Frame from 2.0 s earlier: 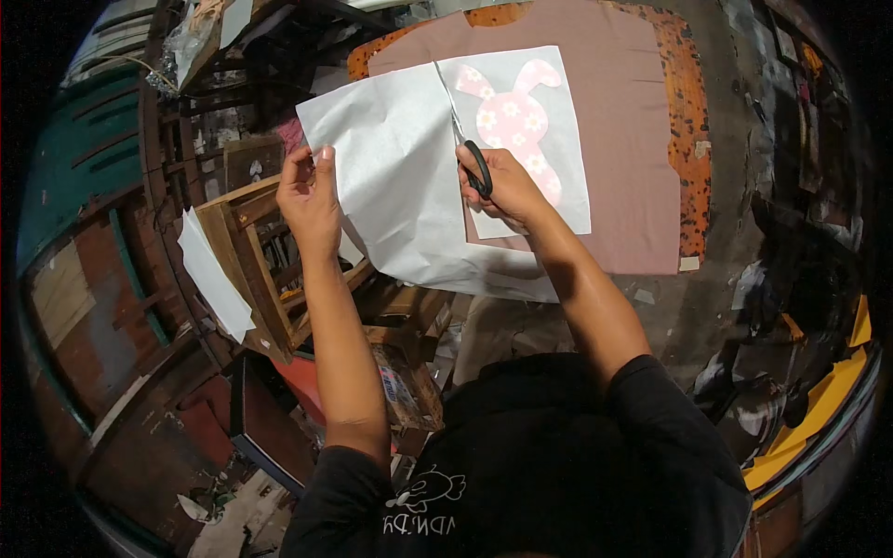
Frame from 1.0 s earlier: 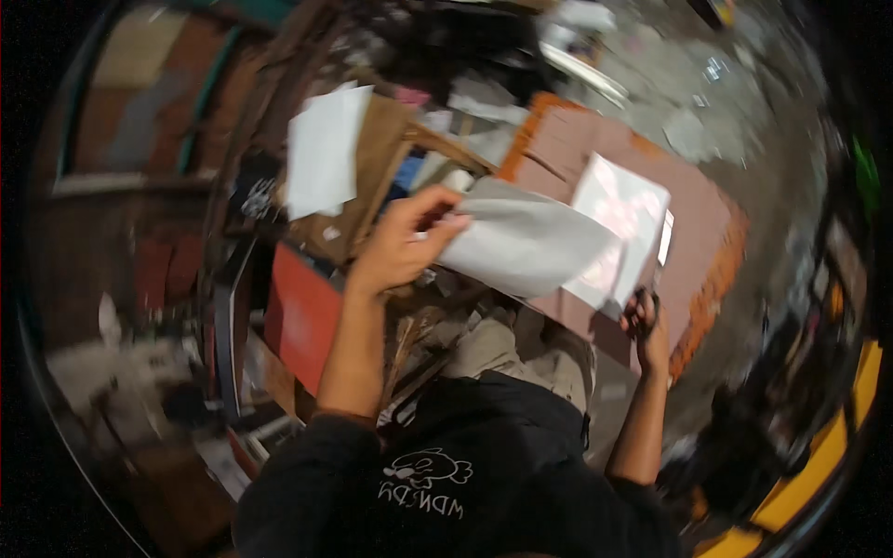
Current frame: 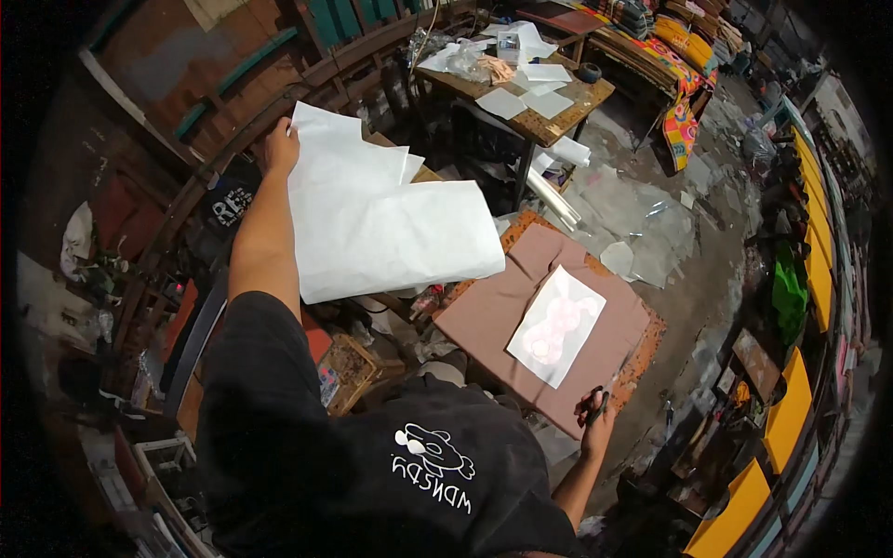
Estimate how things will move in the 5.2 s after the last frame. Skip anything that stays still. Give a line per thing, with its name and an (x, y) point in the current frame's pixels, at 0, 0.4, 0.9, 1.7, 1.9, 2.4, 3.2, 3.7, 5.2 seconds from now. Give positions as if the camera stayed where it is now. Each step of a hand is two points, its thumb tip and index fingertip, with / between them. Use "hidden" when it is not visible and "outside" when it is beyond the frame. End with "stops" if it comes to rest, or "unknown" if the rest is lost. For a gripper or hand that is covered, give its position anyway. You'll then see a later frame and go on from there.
black-handled scissors: (597, 400) (513, 295) (371, 217) (381, 225) stops
left hand: (296, 127)/(291, 122) (296, 135)/(282, 134) (384, 285)/(385, 282) (539, 274)/(545, 253) (541, 267)/(549, 245) (544, 336)/(558, 306) (523, 378)/(539, 349) (519, 385)/(530, 355) (352, 500)/(335, 499)
right hand: (600, 391)/(587, 399) (508, 313)/(521, 314) (386, 238)/(391, 241) (600, 323)/(623, 309) (606, 326)/(629, 313) (587, 315)/(607, 295) (547, 300)/(561, 276) (560, 337)/(574, 312) (449, 459)/(443, 450)

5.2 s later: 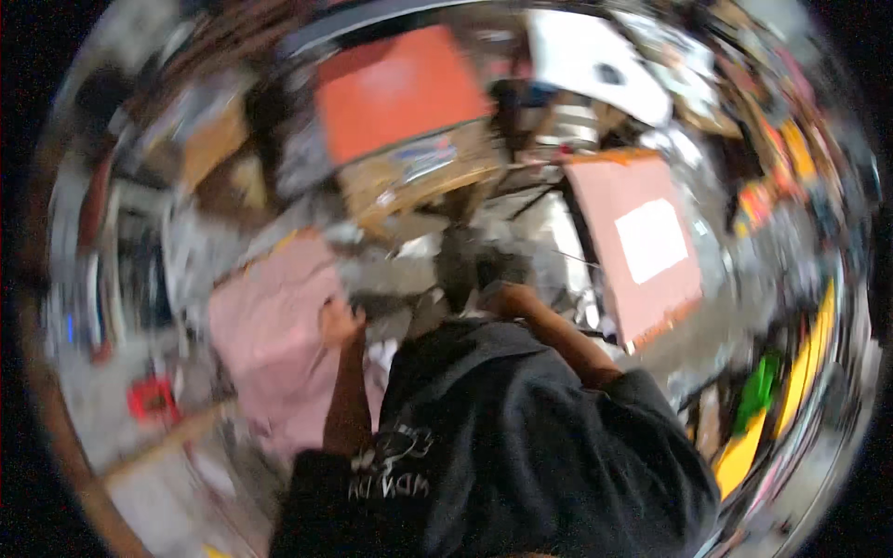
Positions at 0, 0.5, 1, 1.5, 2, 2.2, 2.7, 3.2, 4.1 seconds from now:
dusty pink fabric panel with bunny print: (282, 328) (290, 340) (298, 345) (302, 377) (431, 292) (478, 262) (510, 283) (546, 314) (523, 294)
left hand: (358, 306)/(338, 298) (342, 304)/(335, 303) (305, 326)/(312, 338) (256, 376)/(270, 371) (318, 323)/(300, 317) (387, 301)/(356, 266) (348, 325)/(342, 309) (535, 313)/(527, 305) (485, 319)/(467, 313)
right hand: (491, 307)/(487, 297) (494, 303)/(491, 304) (492, 306)/(489, 301) (337, 420)/(294, 383) (510, 259)/(506, 235) (562, 234)/(565, 211) (612, 215)/(617, 213) (536, 326)/(526, 294) (562, 249)/(557, 236)

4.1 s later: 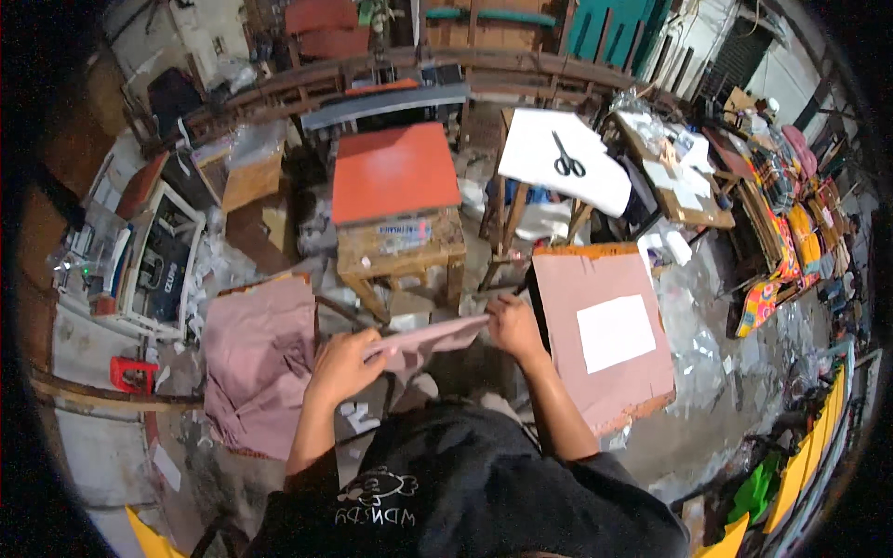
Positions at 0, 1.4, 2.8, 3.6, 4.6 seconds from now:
dusty pink fabric panel with bunny print: (430, 343) (446, 366) (365, 186) (380, 161) (383, 174)
left hand: (387, 353)/(377, 347) (421, 357)/(409, 354) (247, 148)/(247, 151) (309, 214)/(307, 211) (304, 242)/(302, 238)
right hand: (492, 320)/(490, 308) (495, 356)/(499, 352) (493, 88)/(502, 97) (463, 179)/(465, 172) (479, 214)/(474, 203)

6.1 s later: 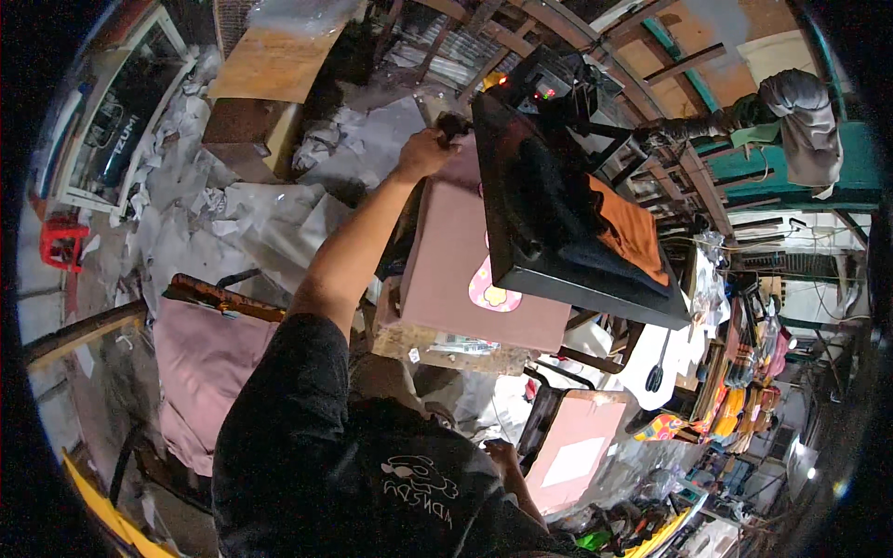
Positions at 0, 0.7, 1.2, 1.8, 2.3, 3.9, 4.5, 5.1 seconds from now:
black-handled scissors: (659, 368) (659, 368) (659, 368) (659, 368) (659, 368) (659, 368) (659, 358) (682, 365)
dusty pink fabric panel with bunny print: (474, 258) (472, 258) (480, 268) (486, 266) (473, 248) (564, 299) stops
left hand: (460, 150)/(444, 147) (451, 149)/(444, 144) (467, 202)/(473, 193) (476, 175)/(480, 165) (443, 120)/(432, 118) (367, 150)/(365, 146) (607, 367)/(600, 359) (593, 378)/(593, 367)
right hand: (489, 444)/(486, 442) (486, 448)/(480, 447) (479, 451)/(478, 451) (480, 452)/(479, 451) (476, 459)/(473, 458) (537, 444)/(537, 446) (649, 376)/(655, 378) (676, 381)/(681, 381)

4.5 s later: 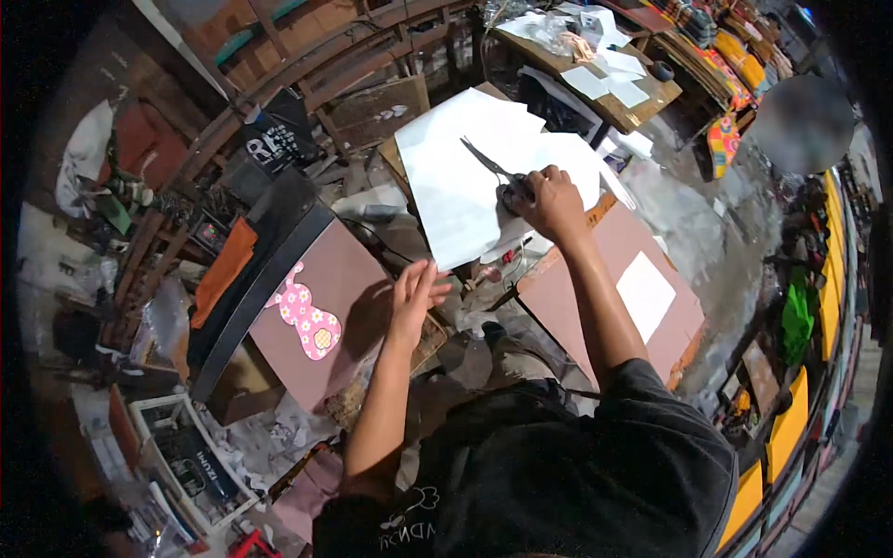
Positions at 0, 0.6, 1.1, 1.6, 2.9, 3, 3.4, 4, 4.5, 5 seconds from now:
black-handled scissors: (502, 173) (541, 135) (511, 143) stops
large L-shaped white paper sheet: (474, 188) (468, 213) (413, 294) (365, 345) (366, 360) stops
left hand: (433, 272)/(434, 269) (423, 302)/(420, 292) (412, 385)/(410, 376) (377, 416)/(374, 410) (369, 426)/(382, 429) (368, 428)/(378, 429) (370, 427)/(376, 425) (356, 424)/(351, 422) (331, 304)/(305, 288) (322, 291)/(292, 275)
right hand: (516, 199)/(534, 187) (550, 158)/(564, 144) (527, 167)/(533, 157) (439, 318)/(437, 314) (450, 338)/(446, 334) (453, 338)/(448, 333) (454, 339)/(450, 334) (455, 340)/(451, 336) (452, 356)/(451, 349) (451, 354)/(453, 352)

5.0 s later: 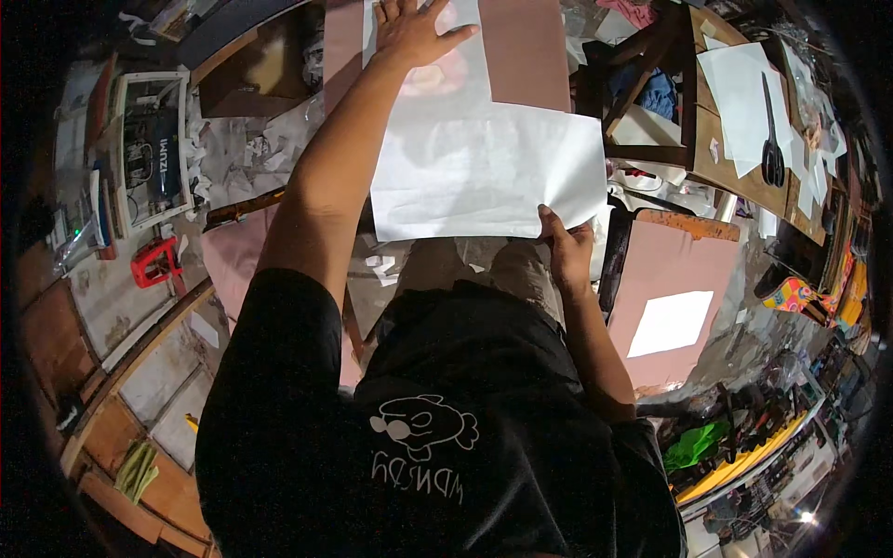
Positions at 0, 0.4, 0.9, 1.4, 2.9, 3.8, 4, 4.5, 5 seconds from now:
large L-shaped white paper sheet: (467, 146) (471, 131) stops
left hand: (471, 28)/outside (427, 17)/(438, 1) outside outside (474, 30)/outside (484, 27)/outside unknown
right hand: (548, 211)/(550, 211) (533, 213)/(530, 214) (535, 274)/(540, 271) (544, 300)/(542, 309) (558, 303)/(561, 300) (565, 307)/(566, 305) (571, 267)/(574, 265) (444, 164)/(432, 112) (461, 163)/(433, 120)

